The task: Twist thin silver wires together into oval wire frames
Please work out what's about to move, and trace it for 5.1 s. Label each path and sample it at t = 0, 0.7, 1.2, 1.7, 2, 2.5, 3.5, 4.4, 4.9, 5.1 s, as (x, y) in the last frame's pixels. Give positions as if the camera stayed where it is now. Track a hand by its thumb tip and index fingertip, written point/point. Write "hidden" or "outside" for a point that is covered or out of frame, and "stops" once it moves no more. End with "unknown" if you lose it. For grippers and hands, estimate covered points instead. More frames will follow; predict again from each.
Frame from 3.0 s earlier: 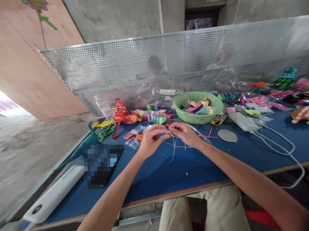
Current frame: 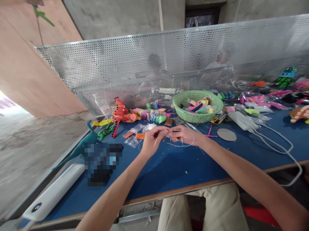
thin silver wire frame: (170, 137) (169, 137) (169, 133) (166, 134) (165, 134) (170, 136) (170, 139) (169, 140) (169, 138) (171, 137)
left hand: (167, 132)/(168, 131) (166, 130)/(167, 129) (164, 129)/(165, 129) (163, 129)/(164, 127) (163, 128)/(164, 126) (168, 132)/(169, 131) (170, 133)/(172, 130) (169, 133)/(171, 131) (172, 136)/(172, 132) (174, 137)/(173, 132)
right hand: (170, 135)/(169, 138) (167, 141)/(162, 140) (182, 115)/(178, 116) (170, 134)/(172, 135) (170, 133)/(171, 135) (173, 131)/(174, 133) stops

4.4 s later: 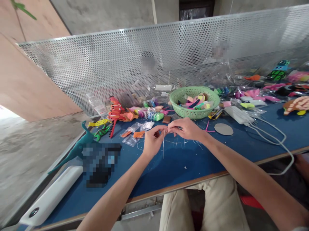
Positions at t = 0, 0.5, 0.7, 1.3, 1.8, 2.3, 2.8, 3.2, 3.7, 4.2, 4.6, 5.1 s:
thin silver wire frame: (167, 137) (167, 136) (169, 134) (168, 135) (169, 137) (170, 136) (170, 137) (173, 137) (171, 137) (170, 131) (168, 136) (170, 140)
left hand: (167, 131)/(168, 129) (169, 133)/(170, 129) (171, 134)/(170, 129) (170, 136)/(170, 134) (170, 134)/(170, 133) (169, 134)/(169, 134) (167, 135)/(168, 133) (169, 134)/(169, 134) (169, 132)/(168, 136) (167, 132)/(163, 134) (166, 129)/(165, 131) (166, 129)/(166, 126)

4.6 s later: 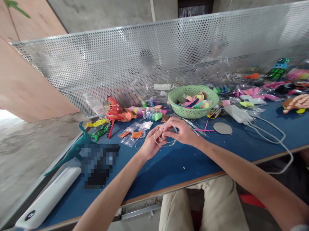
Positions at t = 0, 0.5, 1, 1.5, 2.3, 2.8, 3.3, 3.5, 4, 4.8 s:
left hand: (164, 129)/(163, 131) (164, 129)/(164, 126) (163, 127)/(162, 129) (159, 127)/(158, 128) (160, 128)/(159, 129) (160, 128)/(159, 129) (162, 128)/(162, 126) (163, 128)/(163, 125) (164, 130)/(165, 127) (161, 129)/(162, 127)
right hand: (164, 135)/(166, 133) (165, 136)/(164, 135) (164, 137)/(165, 133) (162, 134)/(165, 131) (163, 134)/(164, 133) (163, 134)/(164, 132) (164, 129)/(164, 129) stops

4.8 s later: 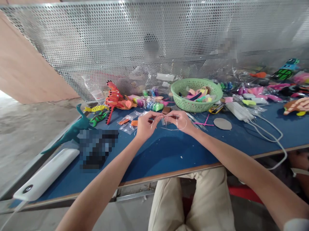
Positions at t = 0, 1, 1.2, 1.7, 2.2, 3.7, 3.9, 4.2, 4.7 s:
thin silver wire frame: (168, 123) (166, 124) (168, 123) (162, 121) (161, 122) (170, 131) (170, 130) (169, 125) (167, 125)
left hand: (162, 117)/(162, 116) (162, 118)/(162, 118) (162, 117)/(162, 118) (157, 116)/(157, 116) (159, 117)/(160, 118) (165, 125)/(166, 124) (165, 124)/(167, 124) (167, 122)/(167, 126) (167, 123)/(164, 126)
right hand: (165, 119)/(165, 120) (165, 124)/(163, 124) (171, 116)/(168, 117) (164, 120)/(167, 121) (167, 120)/(167, 122) (168, 118)/(168, 121) (167, 117)/(168, 121) (170, 116)/(167, 115) (168, 123)/(166, 121)

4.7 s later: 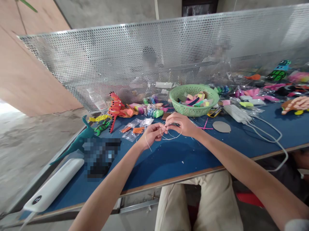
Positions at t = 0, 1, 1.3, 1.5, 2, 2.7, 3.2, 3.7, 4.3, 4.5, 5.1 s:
thin silver wire frame: (167, 131) (165, 126) (164, 125) (164, 127) (165, 128) (165, 128) (165, 126) (164, 127) (164, 126) (163, 125) (165, 129)
left hand: (167, 129)/(164, 132) (163, 125)/(163, 124) (162, 123)/(163, 124) (164, 124)/(165, 126) (165, 125)/(165, 129) (167, 128)/(165, 132) (166, 128)/(164, 132) (163, 123)/(162, 128) (163, 127)/(163, 129) (165, 129)/(162, 132) (165, 126)/(165, 130)
right hand: (168, 129)/(166, 128) (165, 123)/(165, 127) (166, 128)/(164, 126) (168, 126)/(166, 123) (167, 127)/(166, 125) (168, 127)/(165, 118) (167, 127)/(166, 123) (167, 122)/(166, 124) (168, 127)/(165, 125) (167, 131)/(164, 126) (165, 122)/(167, 125)

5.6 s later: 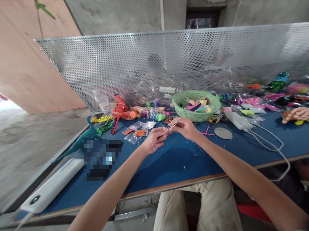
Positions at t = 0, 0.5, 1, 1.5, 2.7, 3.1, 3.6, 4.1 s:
thin silver wire frame: (168, 128) (168, 130) (167, 128) (168, 132) (168, 130) (168, 132) (171, 134) (170, 132)

